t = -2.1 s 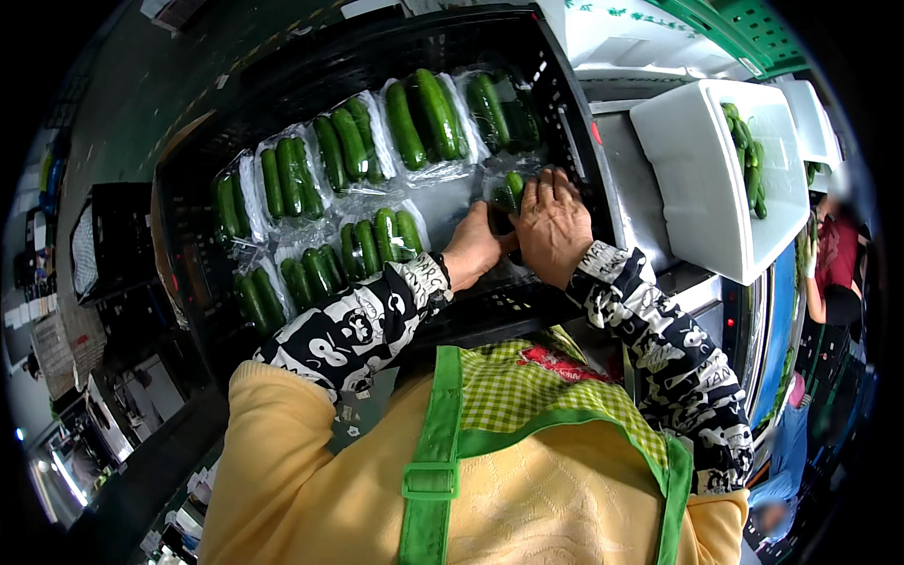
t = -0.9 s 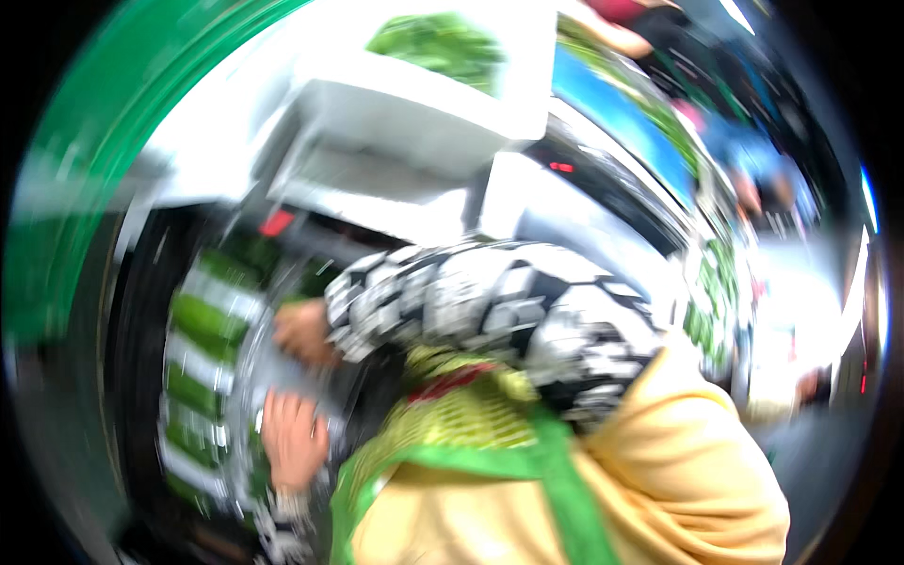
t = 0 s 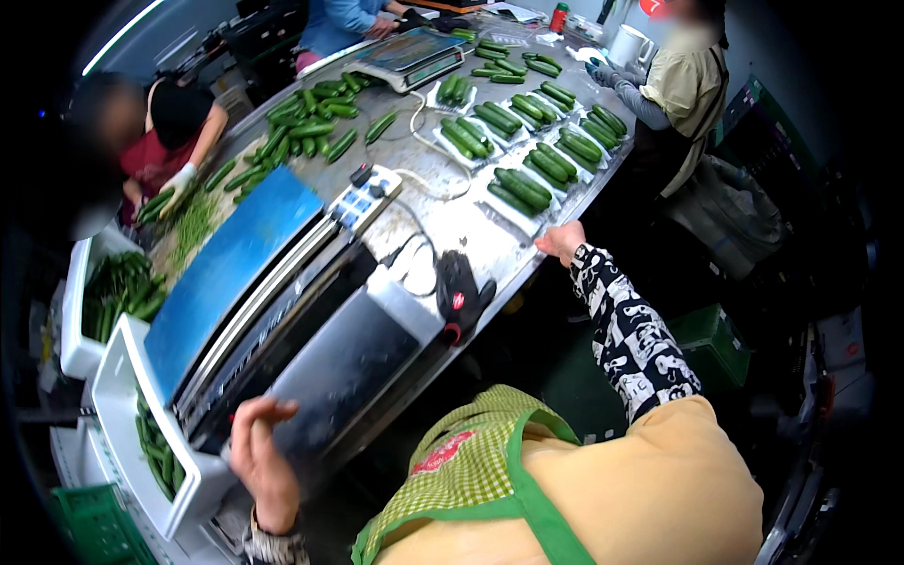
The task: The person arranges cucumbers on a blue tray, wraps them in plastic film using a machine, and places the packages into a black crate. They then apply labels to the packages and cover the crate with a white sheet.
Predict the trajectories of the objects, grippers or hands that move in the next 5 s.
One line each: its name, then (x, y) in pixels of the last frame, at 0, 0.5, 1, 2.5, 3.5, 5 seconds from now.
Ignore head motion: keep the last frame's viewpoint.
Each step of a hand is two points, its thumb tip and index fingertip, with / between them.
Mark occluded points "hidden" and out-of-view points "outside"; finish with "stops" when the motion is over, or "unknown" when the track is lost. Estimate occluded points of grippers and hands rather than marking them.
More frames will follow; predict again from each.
white tray of cucumbers: (518, 194) (515, 199) (510, 212) (209, 304) (213, 305) (217, 306)
left hand: (252, 416)/(273, 401) (484, 169)/(465, 185) (499, 187)/(470, 186) (185, 298)/(195, 288) (188, 299)/(197, 291) (184, 312)/(183, 298)
right hand: (546, 231)/(547, 233) (538, 237)/(551, 232) (537, 241)/(543, 238) (237, 283)/(223, 265) (208, 268)/(212, 262) (247, 251)/(252, 246)

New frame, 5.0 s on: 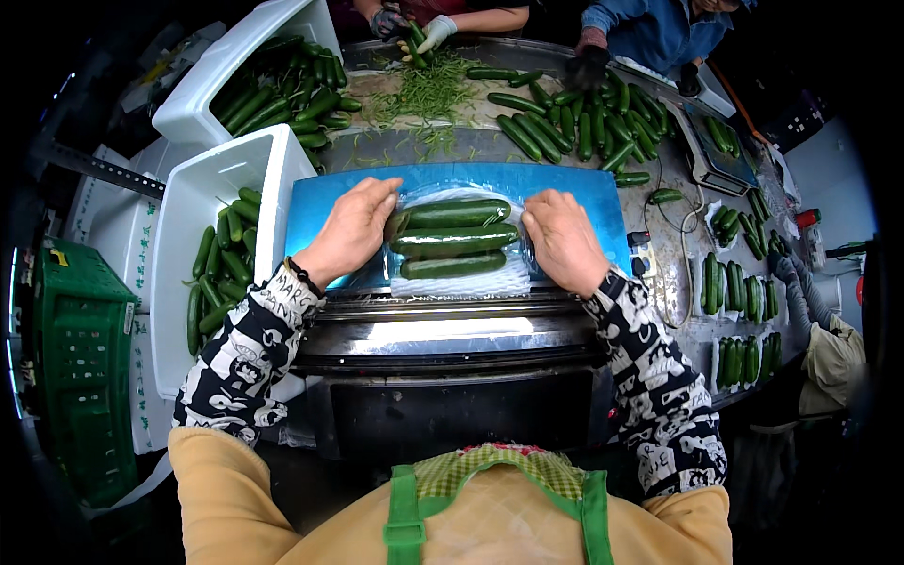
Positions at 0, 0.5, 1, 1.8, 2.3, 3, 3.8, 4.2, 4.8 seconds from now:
white tray of cucumbers: (453, 240) (450, 241) (508, 340) (439, 475) (420, 510) outside (271, 534) (279, 529) (282, 528)
left hand: (390, 197)/(399, 181) (378, 197)/(399, 198) (438, 259)/(457, 241) (403, 464)/(414, 439) (442, 516)/(458, 480) outside/(274, 545) (297, 552)/(293, 550) (303, 550)/(300, 553) (307, 554)/(299, 555)
right hand: (529, 218)/(531, 215) (525, 204)/(529, 227) (598, 291)/(584, 296) (483, 410)/(482, 416) (444, 419)/(451, 395) outside/(326, 508) (270, 547)/(260, 514) (284, 545)/(272, 505) (295, 544)/(265, 492)

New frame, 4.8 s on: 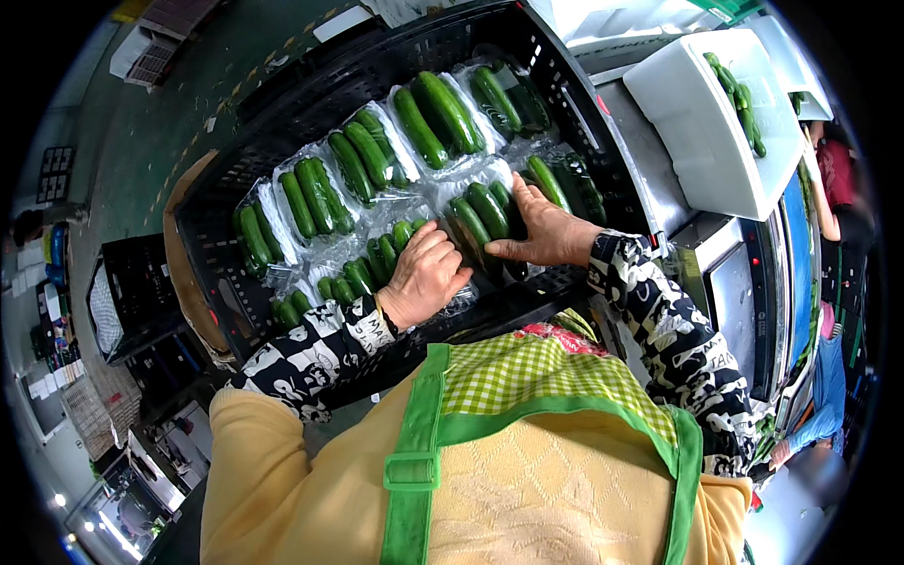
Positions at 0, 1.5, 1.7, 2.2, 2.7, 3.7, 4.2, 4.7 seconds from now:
white tray of cucumbers: (487, 220) (510, 224) (504, 233) stops
long white strip of labels: (505, 0) (505, 0) (505, 0) (505, 0) (505, 0) (613, 134) (494, 263) (683, 323)
left hand: (464, 275)/(457, 266) (516, 240)/(523, 209) (518, 243)/(517, 220) (514, 250)/(523, 203) (477, 270)/(487, 218) (775, 366)/(779, 269) outside/(485, 561) (349, 457)/(355, 458)
right hand: (492, 252)/(521, 175) (533, 215)/(535, 202) (518, 203)/(508, 166) (519, 207)/(508, 172) (564, 46)/(586, 18) (649, 401)/(641, 373) (550, 93)/(492, 73) (582, 458)/(585, 450)

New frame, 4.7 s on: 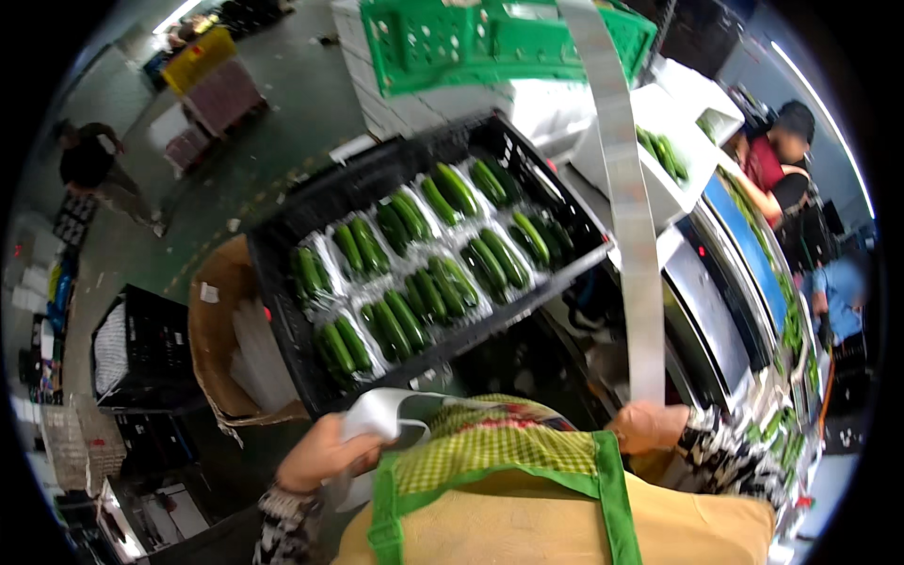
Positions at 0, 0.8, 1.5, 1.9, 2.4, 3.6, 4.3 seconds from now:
long white strip of labels: (638, 268) (566, 356) (580, 296) (573, 296) (580, 328) (568, 315) (531, 289)
blue and white label: hidden (593, 351) (595, 296) (599, 319) (589, 316) (533, 233) (540, 230)
left hand: (382, 439)/(386, 449) (571, 373)/(576, 312) (560, 273)/(566, 268) (572, 284)/(571, 269) (582, 316)/(570, 314) (553, 323)/(539, 325) (537, 271)/(522, 243)
right hand: (610, 453)/(612, 447) (595, 398)/(588, 373) (627, 324)/(621, 277) (621, 325)/(615, 272) (606, 303)/(596, 284) (538, 222)/(532, 211) (548, 280)/(549, 283)

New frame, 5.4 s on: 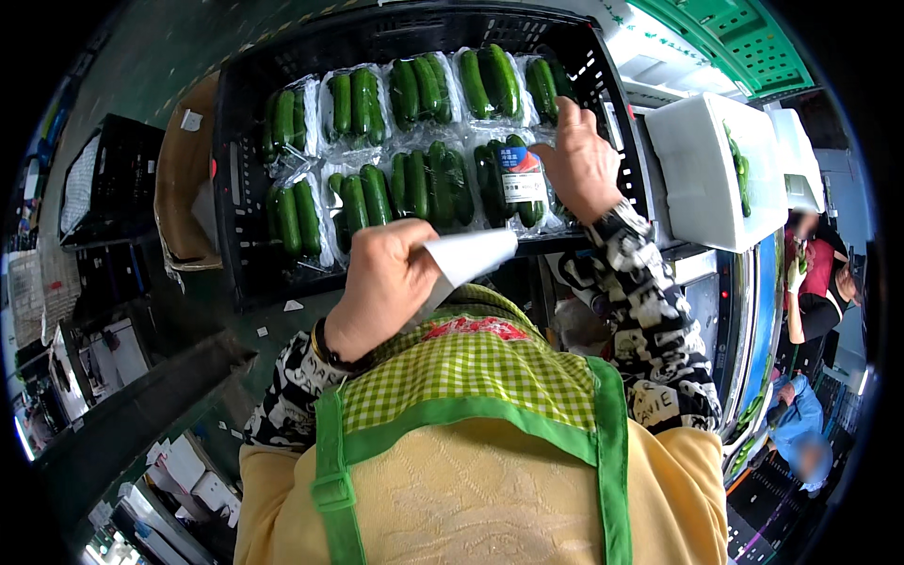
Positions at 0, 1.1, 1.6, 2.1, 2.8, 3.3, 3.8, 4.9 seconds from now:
long white strip of labels: (466, 258) (452, 284) (394, 223) (382, 250) (347, 310) (297, 258) (297, 287) (252, 242)
blue and white label: hidden (484, 166) (451, 170) (421, 175) stops
blue and white label: hidden hidden (418, 245) (397, 250) (360, 200) (341, 196) stops
blue and white label: hidden hidden hidden hidden (370, 309) (314, 291) (296, 291) hidden
left hand: (455, 247)/(438, 256) (418, 301)/(399, 299) (357, 205)/(365, 216) (374, 226)/(376, 222) (314, 318)/(284, 324) (270, 232)/(274, 231) (316, 269)/(298, 257) (241, 236)/(226, 218)
right hand: (526, 155)/(551, 115) (487, 141)/(483, 137) (419, 183)/(423, 168) (396, 236)/(410, 209) (356, 183)/(368, 167) (325, 277)/(336, 257) (301, 271)/(303, 254) (275, 260)/(286, 254)

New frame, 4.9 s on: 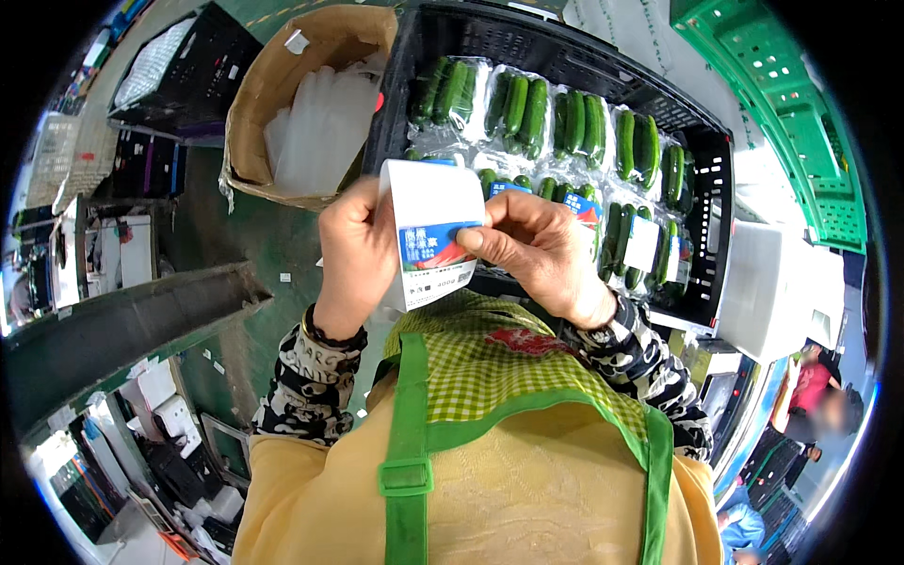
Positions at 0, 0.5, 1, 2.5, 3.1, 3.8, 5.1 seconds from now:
long white strip of labels: (431, 209) (468, 245) (446, 250) (530, 257) (521, 251) (504, 261) (589, 276)
blue and white label: (438, 263) (469, 258) (450, 253) (458, 83) stops
blue and white label: hidden hidden hidden (550, 232) (535, 219) (538, 96) (579, 103)
blue and white label: hidden hidden hidden hidden hidden (510, 286) (594, 238)
left hand: (418, 197)/(401, 167) (481, 227)/(479, 189) (448, 221)/(438, 197) (542, 230)/(549, 188) (529, 209)/(527, 174) (485, 243)/(467, 239) (587, 227)/(569, 216)
right hand: (462, 242)/(465, 239) (494, 225)/(499, 189) (463, 224)/(463, 207) (551, 217)/(557, 198) (542, 208)/(534, 179) (541, 89)/(546, 87) (630, 199)/(631, 193)

